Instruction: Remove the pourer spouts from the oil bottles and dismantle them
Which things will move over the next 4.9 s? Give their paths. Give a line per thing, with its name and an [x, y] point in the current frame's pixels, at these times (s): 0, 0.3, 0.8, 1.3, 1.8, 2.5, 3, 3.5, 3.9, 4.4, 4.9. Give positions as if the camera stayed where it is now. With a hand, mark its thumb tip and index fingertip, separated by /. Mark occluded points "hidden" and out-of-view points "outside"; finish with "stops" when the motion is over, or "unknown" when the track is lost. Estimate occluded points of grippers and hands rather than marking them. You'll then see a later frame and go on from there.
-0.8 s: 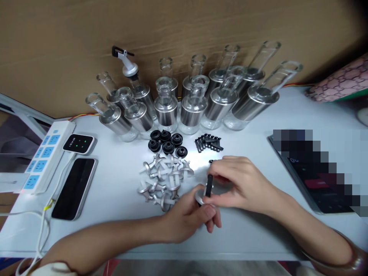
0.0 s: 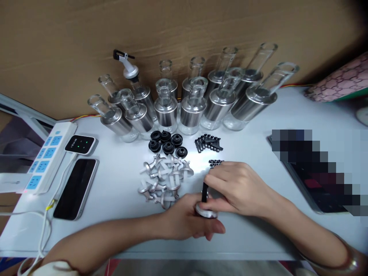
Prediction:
silver pourer spout with black stopper: [206, 209] [205, 206] [205, 207] [206, 207] [206, 210] [206, 212] [212, 219] [211, 216] [211, 217] [211, 216] [207, 211]
black plastic spout lever: [205, 192] [204, 188] [203, 191] [202, 194] hidden hidden hidden [223, 141] [219, 143] [216, 145] [220, 145]
left hand: [234, 229]/[209, 233] [231, 222]/[207, 233] [231, 220]/[209, 230] [233, 221]/[211, 231] [233, 232]/[211, 230] [231, 233]/[208, 232] [245, 258]/[204, 233] [236, 245]/[212, 229] [231, 243]/[213, 229] [232, 242]/[213, 228] [234, 235]/[213, 220]
right hand: [199, 205]/[217, 195] [199, 201]/[213, 193] [199, 202]/[205, 191] [200, 198]/[206, 196] [201, 196]/[211, 200] [203, 193]/[211, 200] [208, 187]/[214, 200] [230, 142]/[228, 143] [226, 144]/[225, 144] [225, 145]/[221, 146] [232, 143]/[224, 144]

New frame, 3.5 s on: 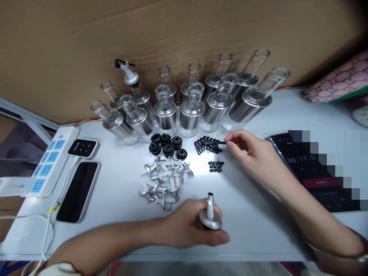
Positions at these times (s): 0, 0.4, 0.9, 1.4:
left hand: [235, 244]/[212, 230] [230, 243]/[213, 229] [231, 241]/[212, 229] [232, 234]/[213, 221]

